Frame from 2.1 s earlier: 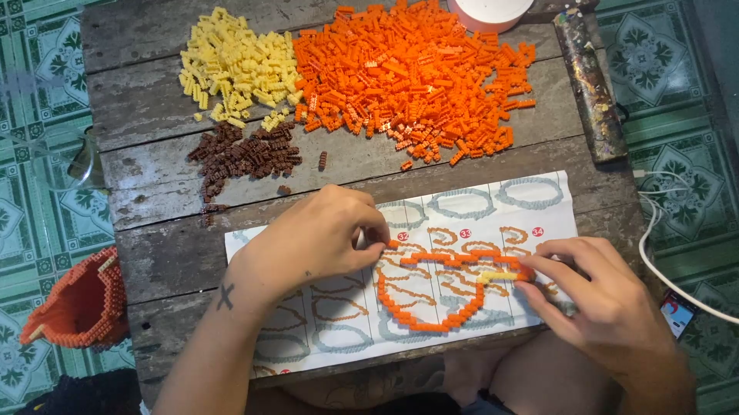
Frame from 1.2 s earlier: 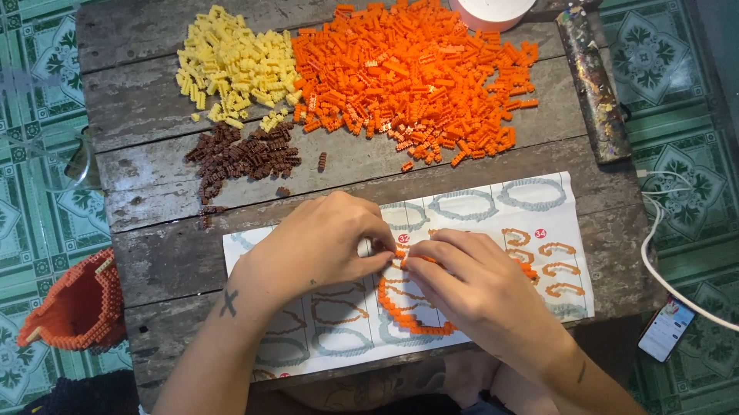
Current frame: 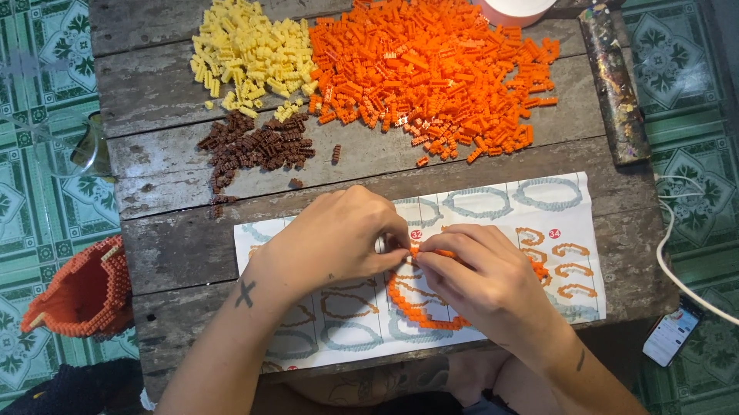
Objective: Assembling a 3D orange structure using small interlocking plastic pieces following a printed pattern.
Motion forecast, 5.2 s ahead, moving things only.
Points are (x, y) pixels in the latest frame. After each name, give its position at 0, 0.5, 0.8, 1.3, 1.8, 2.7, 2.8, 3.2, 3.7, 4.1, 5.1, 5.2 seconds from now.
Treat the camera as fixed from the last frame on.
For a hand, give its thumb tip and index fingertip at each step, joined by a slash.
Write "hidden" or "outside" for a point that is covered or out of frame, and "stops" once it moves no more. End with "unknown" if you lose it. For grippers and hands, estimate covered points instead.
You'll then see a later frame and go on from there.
orange brick loop with yellow segment: (441, 290) (443, 289) (445, 287) (463, 286) stops
small orange brick: (473, 156) (473, 156) (473, 156) (473, 156) (473, 157) (471, 158) (472, 159) (442, 173) (423, 179) stops
left hand: (394, 254)/(393, 250) (395, 251)/(392, 249) (395, 254)/(398, 245) (392, 229)/(393, 226) (394, 197)/(397, 193) (400, 198)/(415, 184) (401, 195)/(414, 182) (406, 194)/(414, 183) (411, 201)/(420, 180) (406, 193)/(416, 177) (411, 193)/(422, 175) (408, 192)/(422, 174)
right hand: (424, 268)/(421, 260) (428, 277)/(418, 259) (443, 278)/(433, 256) (501, 238)/(495, 215) (443, 168)/(432, 158) (498, 162)/(486, 151) (486, 173)/(480, 158) (451, 181)/(450, 172) (433, 197)/(425, 189) (431, 190)/(426, 178) (436, 188)/(436, 183) (436, 188)/(436, 183)

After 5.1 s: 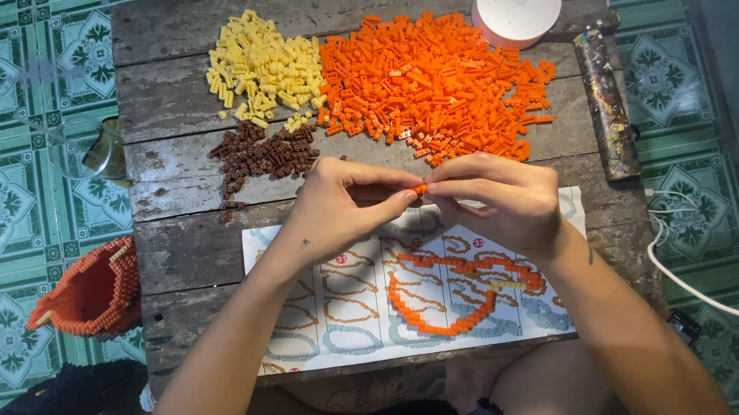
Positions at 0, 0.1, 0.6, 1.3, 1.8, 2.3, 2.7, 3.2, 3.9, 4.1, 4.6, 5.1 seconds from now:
small orange brick: (420, 189) (421, 188) (423, 190) (421, 188) (417, 188) (403, 236) (398, 236) (406, 250) stops
left hand: (409, 201)/(420, 185) (406, 200)/(420, 184) (408, 202)/(420, 183) (407, 203)/(418, 182) (406, 205)/(414, 189) (389, 242)/(395, 229) (383, 242)/(391, 238) (387, 251)/(394, 254) (389, 254)/(392, 257) stops
right hand: (433, 197)/(433, 192) (433, 197)/(433, 192) (433, 199)/(435, 192) (433, 200)/(432, 192) (433, 200)/(428, 194) (443, 219)/(432, 203) (419, 276)/(417, 257) stops

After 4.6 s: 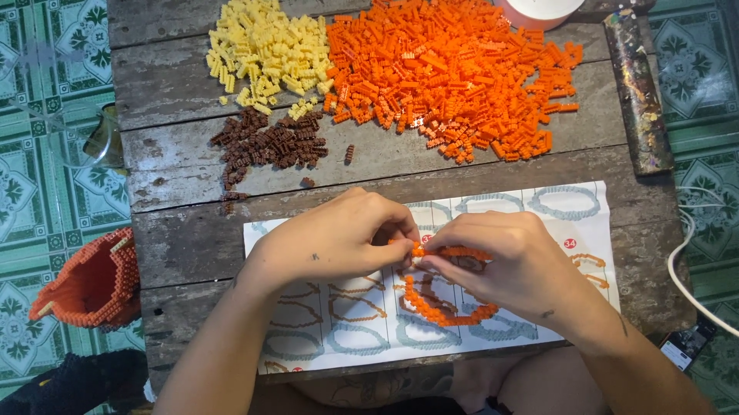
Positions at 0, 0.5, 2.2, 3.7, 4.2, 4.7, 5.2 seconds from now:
orange brick loop with yellow segment: (462, 285) (461, 285) (442, 306) (451, 309) (465, 304) stops
left hand: (400, 253)/(402, 253) (398, 253)/(401, 256) (390, 237)/(389, 233) unknown
right hand: (430, 269)/(430, 256) (431, 269)/(429, 254) (421, 286)/(414, 265) (448, 269)/(440, 263) (451, 183)/(447, 174) (482, 152)/(476, 132) (463, 167)/(470, 151)

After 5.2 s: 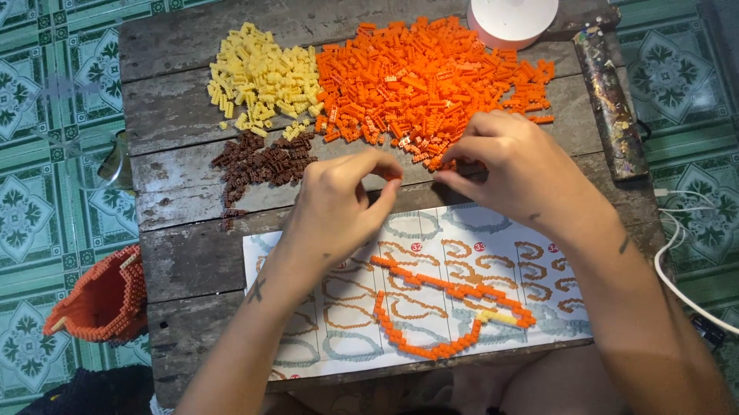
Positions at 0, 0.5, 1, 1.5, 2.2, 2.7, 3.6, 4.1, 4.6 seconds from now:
small orange brick: (400, 179) (416, 180) (414, 184) (414, 183) (411, 182) (411, 182) (388, 175) (393, 188) (379, 217)
small orange brick: (436, 168) (441, 166) (419, 182) stops
left hand: (389, 187)/(397, 174) (399, 195)/(408, 178) (405, 198)/(410, 183) (403, 194)/(406, 181) (402, 195)/(410, 176) (401, 195)/(409, 176) (379, 188)/(384, 174) (382, 196)/(391, 180) (370, 230)/(380, 215)
right hand: (447, 179)/(453, 164) (449, 173)/(445, 162) (427, 192)/(428, 186) (423, 192)/(426, 188) (424, 191)/(425, 186) (424, 197)/(425, 186) (409, 229)/(407, 221) (406, 268)/(394, 257) (402, 276)/(393, 260)

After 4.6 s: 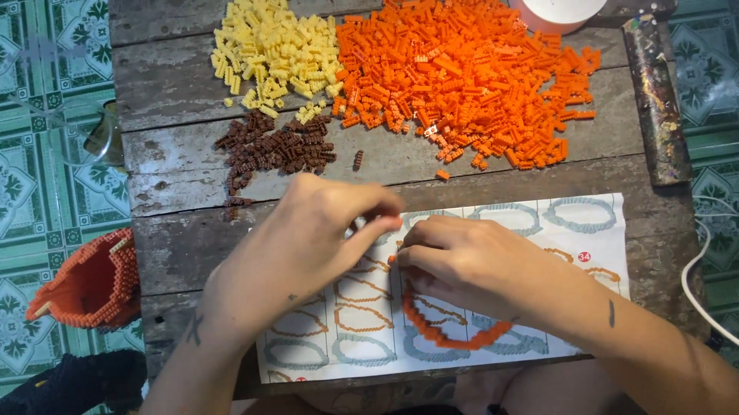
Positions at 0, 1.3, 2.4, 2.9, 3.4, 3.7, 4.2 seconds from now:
orange brick loop with yellow segment: (471, 303) (480, 299) (496, 310) (501, 312) (508, 314) stops
small orange brick: (400, 219) (404, 262) (417, 256) hidden hidden hidden hidden
small orange brick: (442, 175) (442, 175) (442, 175) (442, 175) (439, 181) (421, 211) (411, 214)
left hand: (389, 232)/(401, 217) (389, 268)/(381, 262) (405, 263)/(402, 256) (398, 258)/(394, 253) (393, 249)/(395, 242) (406, 231)/(413, 214) (397, 225)/(405, 213)
right hand: (416, 280)/(408, 263) (429, 271)/(422, 263) (442, 272)/(446, 262) (454, 272)/(441, 256) (452, 188)/(446, 177) (435, 219)/(428, 208) (436, 250)/(446, 236)

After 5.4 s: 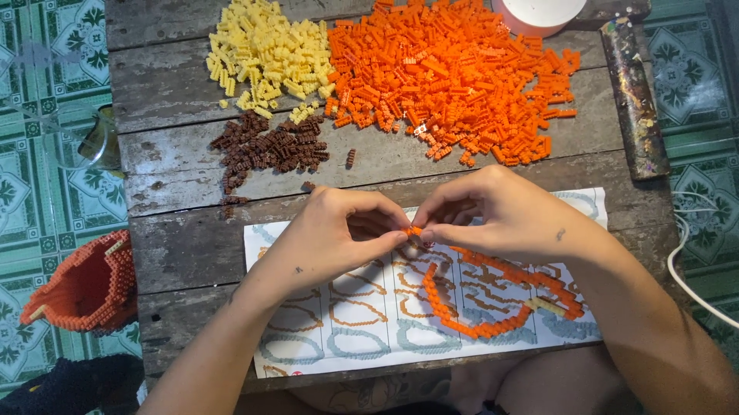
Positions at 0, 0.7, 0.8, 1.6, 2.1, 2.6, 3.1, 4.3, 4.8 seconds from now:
left hand: (395, 242)/(405, 231) (396, 243)/(406, 234) (396, 243)/(406, 233) (398, 243)/(406, 232) (399, 243)/(407, 233) (407, 242)/(407, 235) (381, 183)/(387, 168) (401, 198)/(397, 190) (380, 243)/(388, 230)
right hand: (435, 238)/(420, 231) (435, 239)/(419, 230) (434, 239)/(420, 231) (430, 239)/(416, 232) (429, 240)/(416, 233) (429, 239)/(419, 234) (426, 241)/(419, 227) (422, 238)/(421, 227) (416, 231)/(417, 225)

